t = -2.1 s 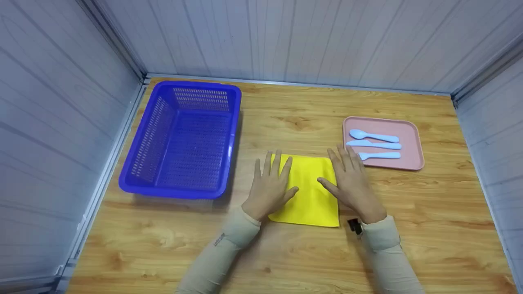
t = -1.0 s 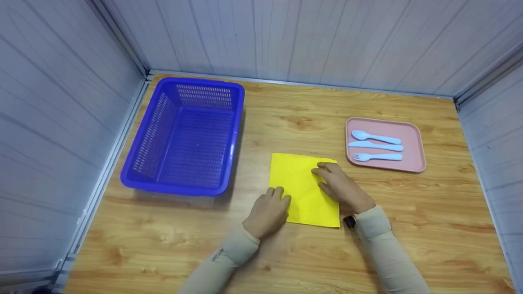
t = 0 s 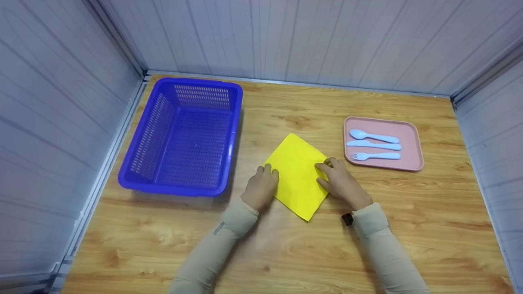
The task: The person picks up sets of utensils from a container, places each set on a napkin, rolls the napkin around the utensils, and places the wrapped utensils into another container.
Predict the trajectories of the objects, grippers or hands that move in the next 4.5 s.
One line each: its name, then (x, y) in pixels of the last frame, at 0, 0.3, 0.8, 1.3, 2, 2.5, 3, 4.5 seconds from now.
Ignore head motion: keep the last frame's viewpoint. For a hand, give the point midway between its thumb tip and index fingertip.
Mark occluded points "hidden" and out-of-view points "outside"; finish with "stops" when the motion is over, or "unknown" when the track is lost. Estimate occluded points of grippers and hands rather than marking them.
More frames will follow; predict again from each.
light blue plastic fork: (376, 156) (376, 156) (376, 156) (376, 156) (376, 156) (376, 156) (375, 155) (323, 139)
left hand: (268, 176) (274, 177) (274, 170) (274, 171) (293, 162) (335, 162) (348, 163) (278, 168)
right hand: (314, 171) (314, 170) (314, 168) (314, 167) (328, 158) (367, 152) (373, 152) (320, 141)

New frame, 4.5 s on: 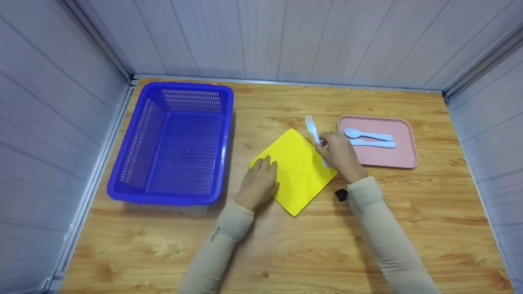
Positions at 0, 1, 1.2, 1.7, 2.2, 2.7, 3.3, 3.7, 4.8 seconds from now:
light blue plastic fork: (317, 140) (287, 148) stops
light blue plastic knife: (370, 144) (370, 144) (370, 144) (370, 144) (370, 144) (370, 144) (365, 142) (366, 142) (352, 140)
left hand: (273, 171) (270, 177) (270, 177) (271, 177) (270, 174) (301, 167) (338, 171) (344, 166) (330, 172)
right hand: (315, 142) (283, 148) (282, 149) (282, 149) (282, 146) (308, 137) (361, 140) (366, 142) (353, 142)

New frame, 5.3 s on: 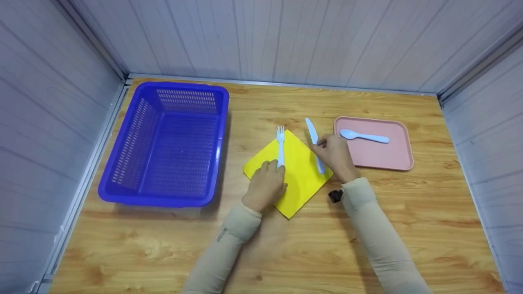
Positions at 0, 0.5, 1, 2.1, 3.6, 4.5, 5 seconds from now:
light blue plastic knife: (315, 145) (293, 149) (289, 148) stops
light blue plastic spoon: (364, 136) (364, 136) (364, 136) (364, 136) (363, 135) (338, 137) (302, 145)
left hand: (280, 175) (268, 179) (269, 179) (269, 179) (341, 167) (304, 165) (270, 173)
right hand: (312, 144) (290, 148) (285, 146) (286, 146) (362, 135) (336, 135) (300, 143)

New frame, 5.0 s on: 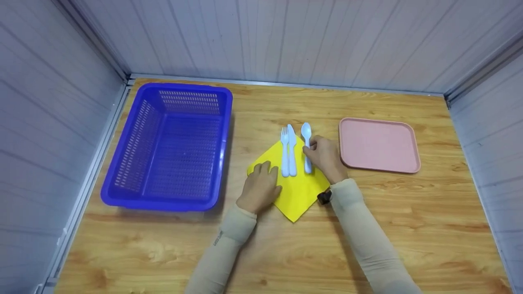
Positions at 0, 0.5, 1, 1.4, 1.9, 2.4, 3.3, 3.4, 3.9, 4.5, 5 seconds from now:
yellow napkin: (293, 176) (293, 176) (293, 176) (293, 176) (293, 176) (293, 176) (293, 175) (293, 174) (292, 171) (293, 164) (293, 163)
light blue plastic spoon: (307, 148) (296, 151) (296, 152) (301, 149) stops
left hand: (274, 176) (272, 179) (273, 179) (275, 176) (280, 192) (273, 193) (268, 195) (269, 193) (264, 180) (265, 168) (266, 164)
right hand: (304, 145) (296, 148) (296, 148) (302, 150) (311, 179) (309, 191) (310, 189) (310, 187) (310, 186) (314, 168) (316, 166)

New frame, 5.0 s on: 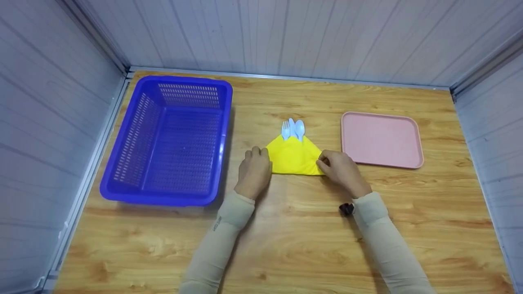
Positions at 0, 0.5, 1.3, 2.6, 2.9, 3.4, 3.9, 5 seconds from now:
left hand: (266, 158) (297, 173) (297, 172) unknown
right hand: (317, 161) (316, 161) (316, 159) (322, 165) (318, 161) (307, 157) (303, 152) (295, 161)

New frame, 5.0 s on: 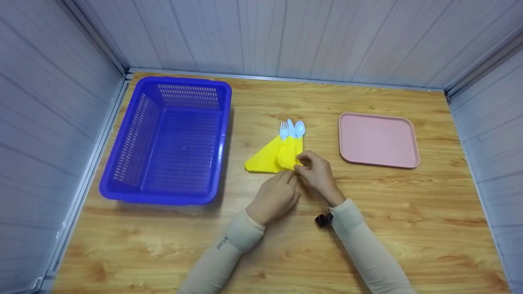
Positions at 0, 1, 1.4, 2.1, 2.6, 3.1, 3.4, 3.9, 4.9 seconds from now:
left hand: (293, 183) (283, 180) (281, 176) (254, 161) (261, 160) (266, 162) (268, 166) (278, 162) (291, 167)
right hand: (293, 161) (287, 161) (283, 162) (284, 163) (283, 163) (283, 162) (283, 162) (285, 161) (297, 154)

